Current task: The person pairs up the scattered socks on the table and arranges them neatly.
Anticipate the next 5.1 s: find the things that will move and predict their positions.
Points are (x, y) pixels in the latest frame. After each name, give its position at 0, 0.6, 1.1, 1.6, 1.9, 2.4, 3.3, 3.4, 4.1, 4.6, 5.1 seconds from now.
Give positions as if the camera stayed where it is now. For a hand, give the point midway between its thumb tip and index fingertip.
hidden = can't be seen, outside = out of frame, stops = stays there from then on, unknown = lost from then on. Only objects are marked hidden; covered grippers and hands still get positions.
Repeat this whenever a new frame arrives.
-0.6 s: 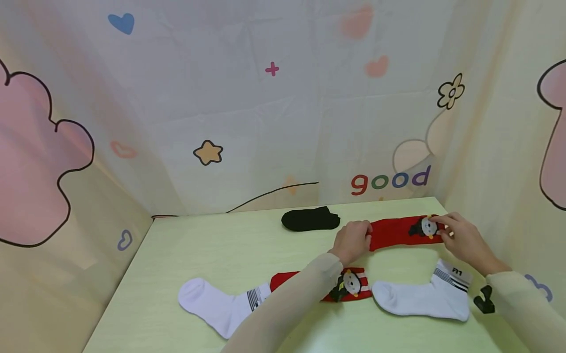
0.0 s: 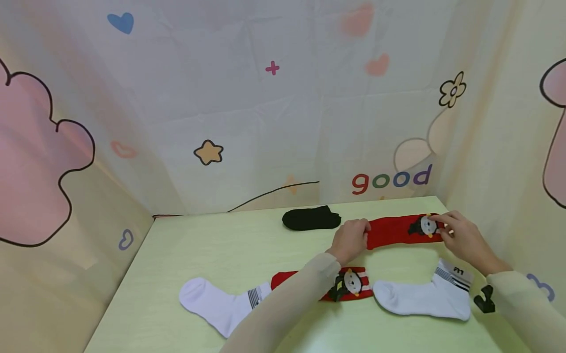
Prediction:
red sock with cartoon figure: (403, 230) (401, 231) (399, 230) (396, 229) (394, 229) (384, 230) (363, 238) (358, 238) (337, 250) (327, 260) (321, 270)
left hand: (367, 230) (365, 230) (363, 229) (360, 229) (357, 229) (346, 230) (324, 236) (321, 237) (302, 246) (292, 254) (288, 261)
right hand: (428, 223) (427, 223) (426, 222) (423, 220) (421, 219) (412, 219) (392, 226) (389, 228) (370, 238) (359, 247) (354, 256)

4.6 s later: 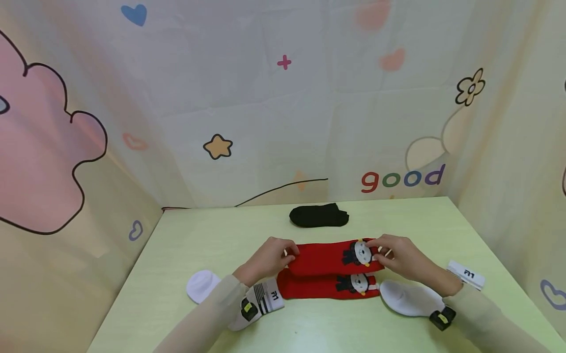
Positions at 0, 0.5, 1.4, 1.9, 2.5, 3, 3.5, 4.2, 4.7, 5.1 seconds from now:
red sock with cartoon figure: (334, 258) (328, 268) (327, 275) stops
left hand: (300, 252) (294, 258) (293, 265) (293, 267) (293, 269) (294, 270) (294, 269) (300, 269) (306, 273) (308, 277)
right hand: (367, 247) (362, 256) (359, 266) (359, 269) (359, 270) (359, 271) (359, 270) (353, 269) (345, 276) (343, 279)

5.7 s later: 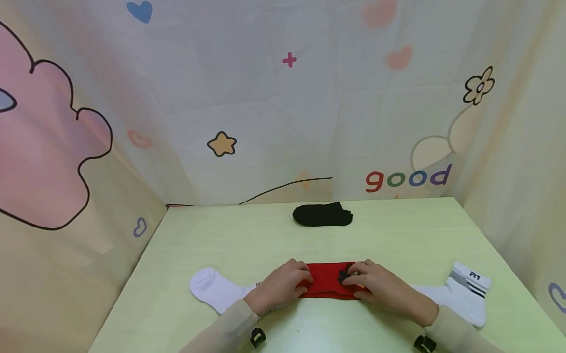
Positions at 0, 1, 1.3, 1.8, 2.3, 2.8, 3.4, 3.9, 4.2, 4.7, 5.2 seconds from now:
red sock with cartoon figure: (330, 277) (328, 267) (326, 257) (326, 247) (325, 238) stops
red sock with cartoon figure: (330, 296) (328, 283) (326, 272) (326, 260) (324, 251) (324, 248) (324, 248) (323, 248) (322, 248) hidden hidden
left hand: (310, 279) (308, 268) (307, 258) (307, 248) (306, 240) (306, 238) (305, 237) (306, 235) (304, 235) (287, 237) (268, 244)
right hand: (348, 282) (347, 271) (346, 260) (345, 249) (344, 240) (342, 238) (342, 237) (339, 237) (331, 236) (314, 240) (297, 247)

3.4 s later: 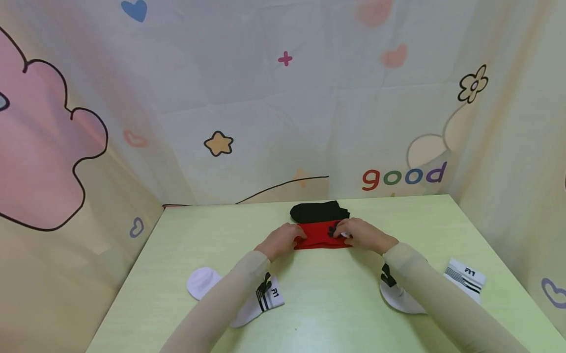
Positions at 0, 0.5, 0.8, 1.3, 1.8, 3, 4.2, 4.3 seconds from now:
white sock with black stripes: (247, 312) (247, 312) (247, 312) (247, 312) (247, 312) (247, 312) (237, 303) (237, 304)
left hand: (303, 236) (304, 234) (301, 233) (284, 236) (266, 244) (220, 262) (219, 271) (219, 271)
right hand: (340, 235) (336, 235) (328, 234) (311, 238) (294, 246) (263, 270) (265, 285) (265, 285)

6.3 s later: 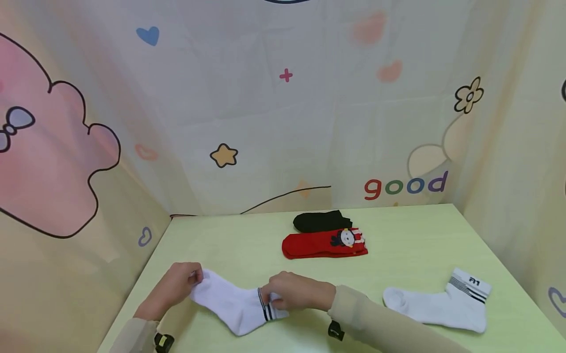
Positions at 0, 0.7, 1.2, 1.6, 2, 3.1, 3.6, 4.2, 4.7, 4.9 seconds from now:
white sock with black stripes: (238, 307) (242, 298) (253, 292) (268, 290) (285, 289) (325, 294) (334, 298) stops
left hand: (207, 273) (208, 271) (217, 270) (232, 270) (246, 269) (280, 274) (289, 278) (293, 279) stops
right hand: (274, 297) (278, 286) (290, 277) (305, 271) (320, 269) (353, 271) (361, 274) (363, 277) stops

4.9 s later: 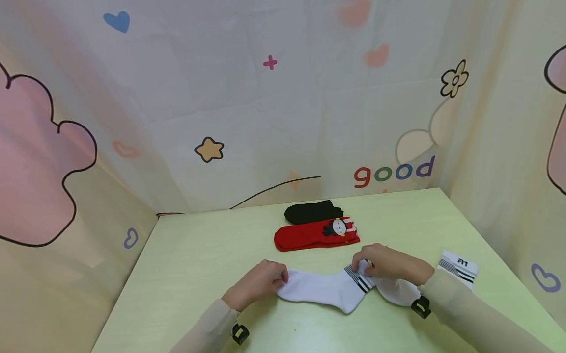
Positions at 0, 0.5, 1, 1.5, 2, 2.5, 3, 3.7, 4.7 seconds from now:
white sock with black stripes: (331, 289) (329, 287) (328, 285) (329, 284) (329, 283) (329, 282) (330, 287) (317, 293) (317, 293)
left hand: (287, 275) (286, 275) (285, 275) (285, 275) (285, 275) (285, 275) (288, 269) (313, 257) (363, 262)
right hand: (356, 268) (355, 267) (356, 266) (356, 267) (356, 267) (356, 267) (360, 261) (385, 243) (412, 242)

